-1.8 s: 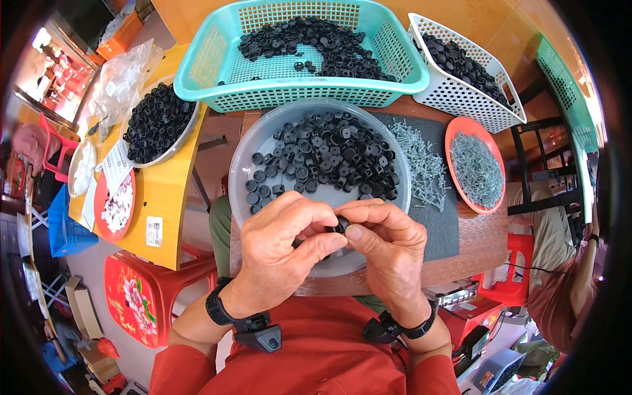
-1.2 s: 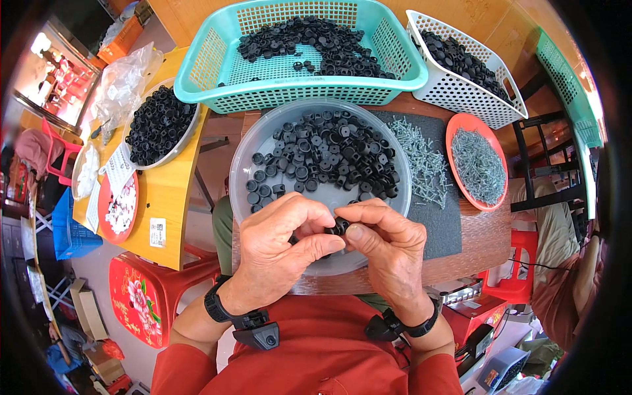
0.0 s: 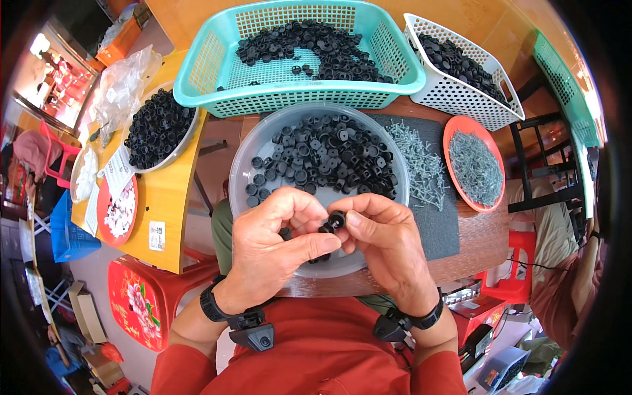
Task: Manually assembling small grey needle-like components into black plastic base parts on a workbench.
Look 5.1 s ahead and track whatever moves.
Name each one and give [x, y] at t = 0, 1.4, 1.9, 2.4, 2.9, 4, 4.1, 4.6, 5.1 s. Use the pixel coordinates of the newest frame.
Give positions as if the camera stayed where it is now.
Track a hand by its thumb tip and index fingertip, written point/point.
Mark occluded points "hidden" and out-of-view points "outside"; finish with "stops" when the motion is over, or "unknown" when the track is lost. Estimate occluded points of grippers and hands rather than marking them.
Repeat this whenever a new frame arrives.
black plastic assembly: [335, 221] [306, 221] [311, 221] [318, 226] [326, 224] [333, 233] [335, 230] hidden hidden
left hand: [335, 241]/[319, 215] [310, 236]/[294, 214] [315, 242]/[305, 209] [320, 241]/[312, 220] [336, 239]/[313, 224] [339, 245]/[313, 232] [341, 244]/[319, 230] [314, 231]/[307, 213] [319, 212]/[323, 192]
right hand: [350, 215]/[336, 205] [322, 216]/[311, 206] [323, 222]/[319, 208] [329, 227]/[325, 217] [334, 227]/[331, 220] [339, 237]/[336, 225] [341, 237]/[336, 222] [417, 165]/[407, 165] [445, 34]/[451, 26]

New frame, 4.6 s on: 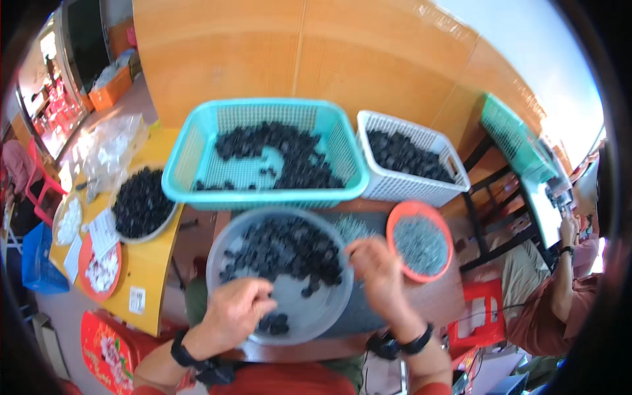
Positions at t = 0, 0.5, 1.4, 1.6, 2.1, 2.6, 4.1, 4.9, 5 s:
black plastic base part: hidden hidden hidden hidden [293, 299] [286, 313] [256, 299] [257, 298] [254, 295]
small grey pin: hidden hidden hidden hidden hidden [317, 311] [263, 298] [265, 296] [262, 292]
left hand: [272, 309]/[265, 295] [275, 294]/[277, 279] [297, 285]/[298, 284] [294, 284]/[292, 284] [294, 303]/[292, 296] [282, 310]/[288, 305] [253, 304]/[253, 294] [255, 301]/[255, 290] [253, 298]/[251, 286]
right hand: [355, 254]/[347, 254] [389, 125]/[396, 115] [387, 274]/[383, 269] [388, 277]/[388, 270] [372, 294]/[371, 289] [325, 313]/[324, 306] [309, 294]/[305, 283] [289, 303]/[286, 290] [287, 306]/[285, 294]

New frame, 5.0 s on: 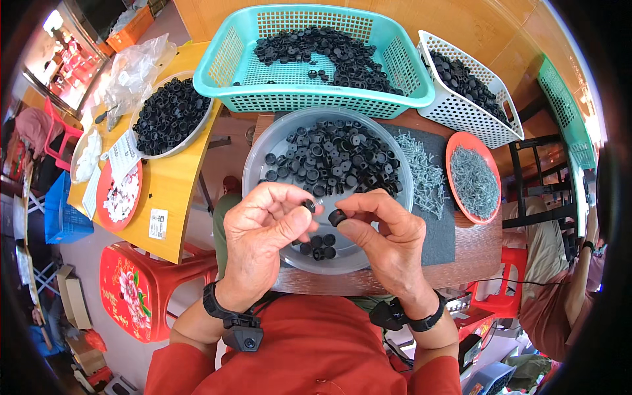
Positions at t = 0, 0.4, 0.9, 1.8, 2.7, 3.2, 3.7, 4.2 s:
black plastic base part: [308, 206] [322, 215] [327, 224] [331, 226] stops
small grey pin: [319, 203] [331, 212] [337, 223] hidden hidden hidden hidden hidden
left hand: [308, 210]/[304, 197] [319, 220]/[320, 207] [325, 231]/[324, 212] [333, 237]/[324, 220] [339, 241]/[329, 218] stops

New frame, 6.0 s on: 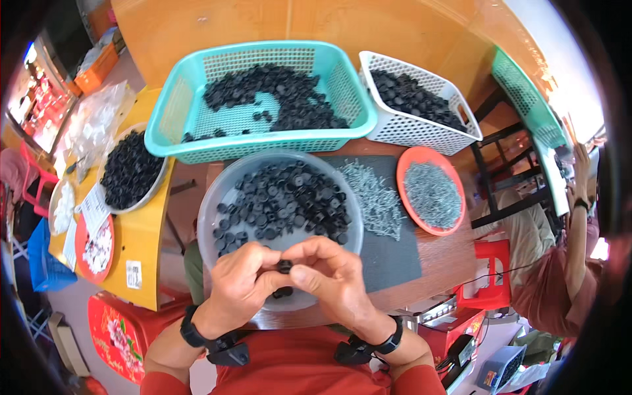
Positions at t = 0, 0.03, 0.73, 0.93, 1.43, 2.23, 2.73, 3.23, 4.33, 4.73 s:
left hand: [297, 275]/[278, 263] [298, 276]/[280, 261] [256, 253]/[260, 238] [256, 244]/[258, 233] [266, 247]/[267, 239] [279, 273]/[270, 253] [276, 278]/[271, 255] [277, 280]/[272, 257] [272, 279]/[263, 261] [274, 277]/[261, 260]
right hand: [295, 269]/[290, 257] [296, 268]/[291, 256] [416, 90]/[415, 76] [407, 135]/[404, 118] [366, 240]/[360, 229] [292, 276]/[289, 265] [291, 278]/[292, 270] [313, 274]/[313, 265] [392, 239]/[391, 228] [388, 243]/[388, 234]

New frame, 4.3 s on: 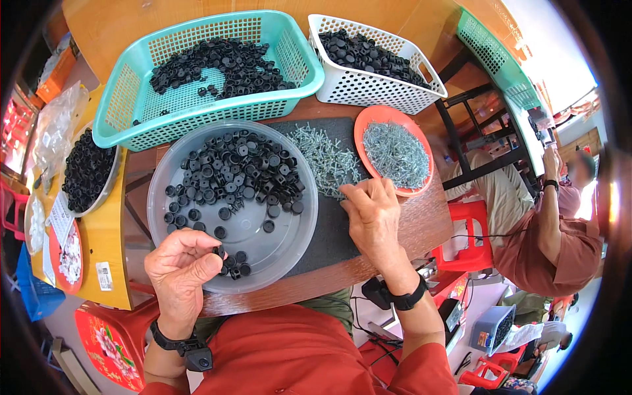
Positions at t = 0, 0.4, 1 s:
right hand: [351, 204]/[348, 193] [348, 209]/[345, 199] [331, 211]/[336, 211]

